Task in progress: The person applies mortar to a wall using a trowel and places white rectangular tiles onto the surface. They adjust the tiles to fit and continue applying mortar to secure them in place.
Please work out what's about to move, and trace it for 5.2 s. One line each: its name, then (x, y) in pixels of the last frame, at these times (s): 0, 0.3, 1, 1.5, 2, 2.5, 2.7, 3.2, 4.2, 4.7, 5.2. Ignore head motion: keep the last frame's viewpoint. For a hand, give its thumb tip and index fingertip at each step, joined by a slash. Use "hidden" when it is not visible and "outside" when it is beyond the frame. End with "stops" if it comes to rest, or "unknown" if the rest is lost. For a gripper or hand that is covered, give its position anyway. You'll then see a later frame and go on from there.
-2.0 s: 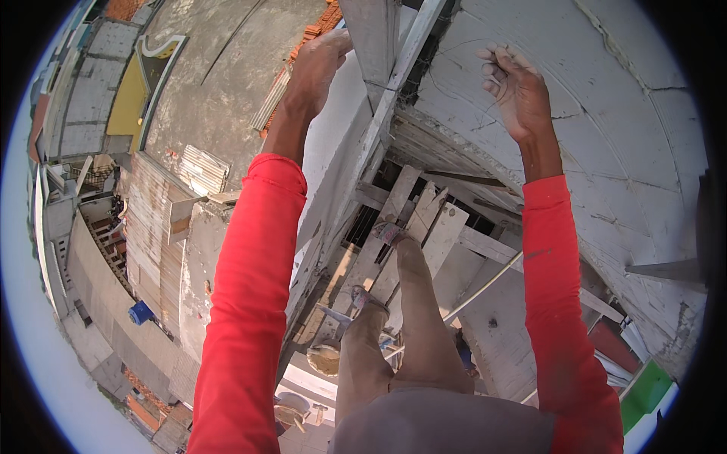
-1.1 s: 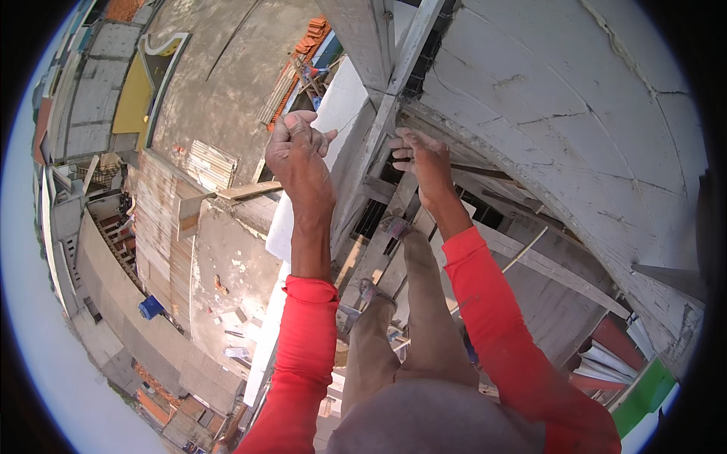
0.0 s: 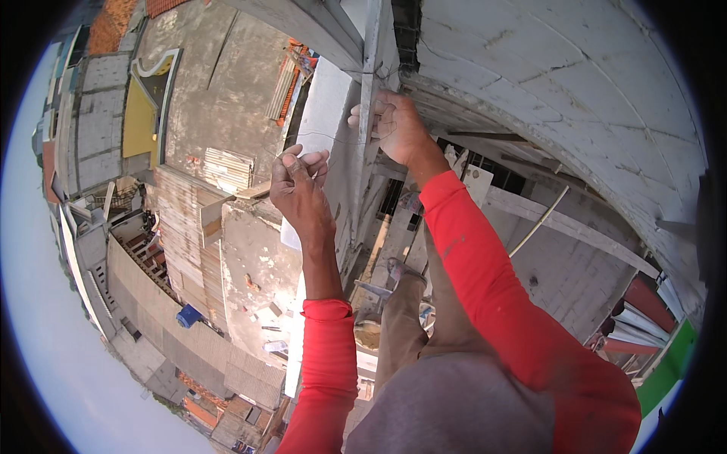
thin metal tie wire: (324, 135) (327, 105) hidden hidden (317, 66) (331, 80) (324, 64) hidden hidden (266, 98) (261, 141)
left hand: (289, 153)/(302, 149) (312, 111)/(313, 107) (298, 45)/(301, 36) (316, 1)/(327, 4) (288, 71)/(300, 81) (290, 61)/(303, 92) (267, 38)/(295, 60) (307, 6)/outside (287, 44)/(313, 62) (267, 71)/(312, 91) (254, 171)/(298, 199)
right hand: (380, 92)/(359, 99) (408, 90)/(401, 92) (464, 26)/(476, 18) (403, 12)/(407, 15) outside (428, 164)/(417, 178) (424, 179)/(416, 192) (405, 91)/(399, 86) (363, 33)/(378, 30) stops

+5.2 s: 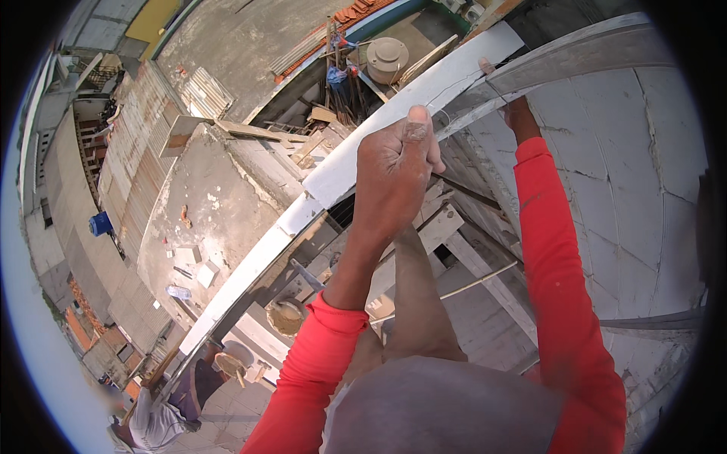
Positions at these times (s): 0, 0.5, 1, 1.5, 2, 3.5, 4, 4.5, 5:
thin metal tie wire: (452, 91) (457, 169) (375, 134) (345, 243) (359, 273) (283, 113) (248, 267) (266, 249) (284, 253)
left hand: (421, 106)/(435, 158) (459, 190)/(443, 217) (378, 154)/(376, 143) (303, 197)/(327, 221) (310, 313)/(315, 341) (75, 167)/(84, 190) (262, 273)/(280, 284) (329, 296)/(344, 305) (333, 306)/(349, 319)
right hand: (485, 63)/(485, 66) (511, 123)/(489, 103) (415, 120)/(403, 105) (378, 258)/(368, 240) (431, 166)/(417, 162) (508, 78)/(498, 76) (532, 76)/(525, 75) (551, 63)/(538, 62) (527, 40)/(522, 44)

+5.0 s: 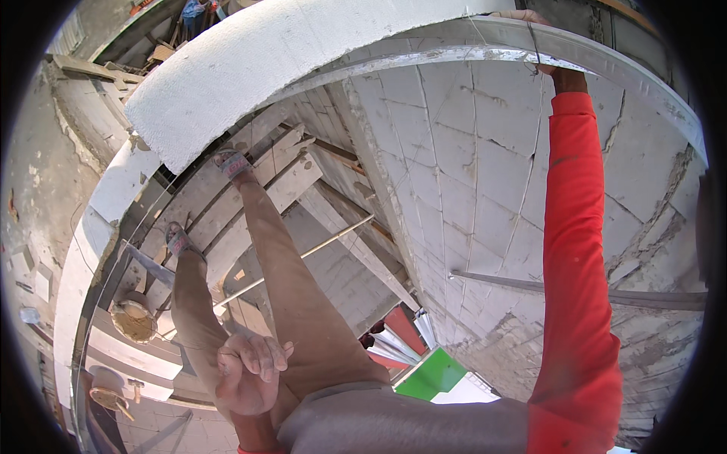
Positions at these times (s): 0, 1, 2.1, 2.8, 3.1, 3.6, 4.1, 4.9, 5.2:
thin metal tie wire: (102, 278) (62, 303) hidden (316, 60) (456, 36) outside (315, 53) outside outside
left hand: (217, 353)/(251, 368) (198, 377)/(243, 399) (348, 368)/(343, 341) (514, 99)/(464, 27) (462, 62)/(423, 40) outside outside unknown
right hand: (522, 10)/(507, 9) (494, 32)/(500, 34) (478, 37)/(469, 38) (471, 62)/(458, 51) (471, 61)/(459, 52) (451, 58)/(438, 45) (450, 52)/(435, 41) outside outside

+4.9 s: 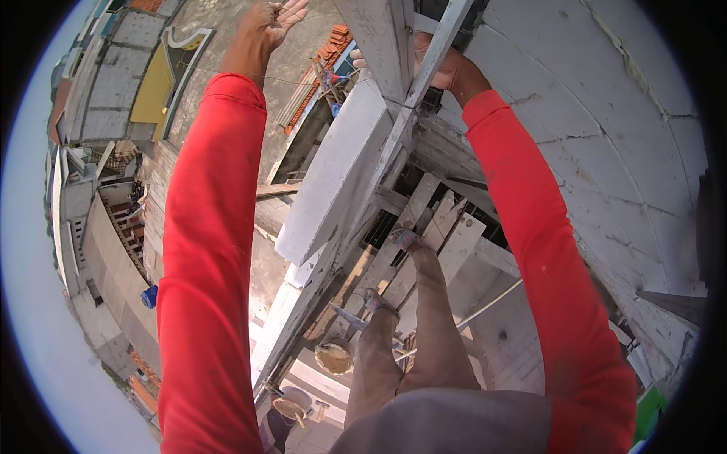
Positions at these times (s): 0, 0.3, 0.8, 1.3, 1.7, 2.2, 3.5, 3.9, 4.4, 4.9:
thin metal tie wire: (307, 77) (320, 76) (353, 76) (433, 92) (452, 115) (494, 159) (455, 320) (356, 359) (287, 291) (316, 184)
left hand: outside outside (330, 79)/(335, 65) (392, 49)/(406, 57) (395, 53)/(397, 56) (395, 55)/(399, 56) (443, 369)/(461, 371) (305, 392)/(331, 402) (221, 355)/(230, 319) (346, 179)/(351, 161)
right hand: (389, 34)/(367, 39) (395, 32)/(385, 34) (445, 53)/(453, 62) (471, 88)/(463, 88) (462, 122)/(455, 124) (525, 169)/(517, 162) (466, 302)/(470, 291) (391, 328)/(385, 309) (351, 318)/(336, 304) (264, 260)/(264, 252)

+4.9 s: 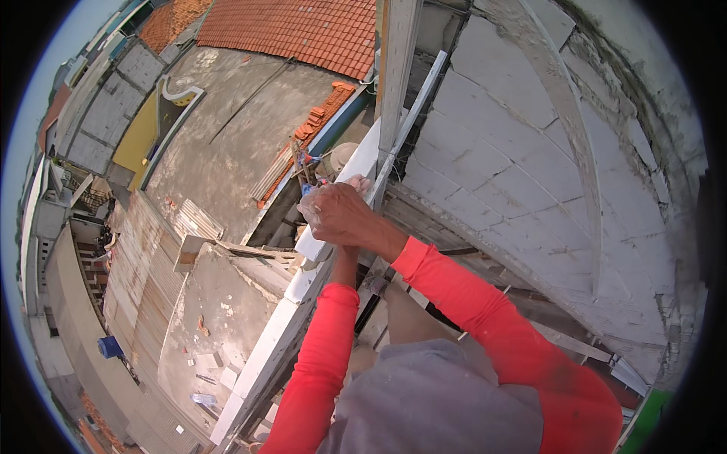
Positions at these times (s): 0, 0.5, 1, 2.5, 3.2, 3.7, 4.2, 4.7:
thin metal tie wire: (346, 187) (385, 115) (390, 89) (399, 152) (438, 137) hidden hidden hidden
left hand: (357, 193)/(358, 186) (357, 107)/(361, 111) (396, 104)/(393, 100) (348, 87)/(347, 85) (380, 63)/(380, 68) (292, 307)/(298, 305) (323, 396)/(323, 393) (347, 391)/(348, 386)
right hand: (318, 219)/(319, 214) (408, 102)/(403, 107) (407, 80)/(399, 83) (397, 112)/(396, 118) (458, 119)/(435, 147) (316, 127)/(323, 129) (346, 67)/(349, 63) (307, 226)/(294, 215)

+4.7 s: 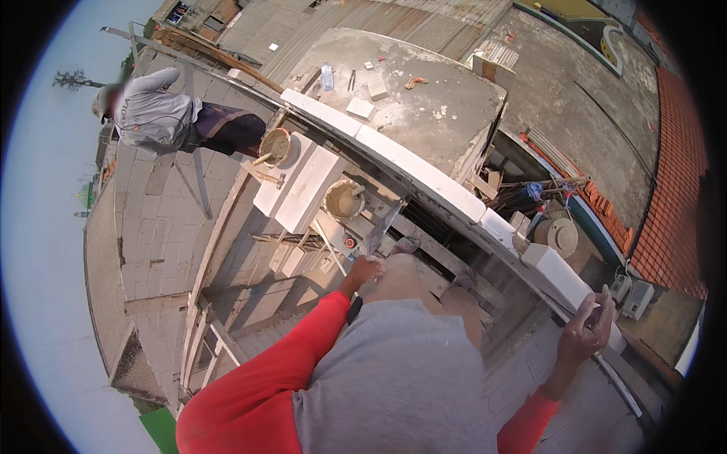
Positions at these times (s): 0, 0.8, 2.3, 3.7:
white mortar bucket: (344, 200) (344, 200) (364, 227) (389, 230)
mortar trowel: (356, 191) (356, 191) (356, 191) (381, 222)
left hand: (378, 263)/(383, 263) (362, 316)/(363, 321) (359, 250)/(357, 253) (370, 253)/(363, 244)
right hand: (591, 305)/(602, 292) (493, 310)/(499, 305) (399, 226)/(406, 213) (435, 272)/(440, 254)

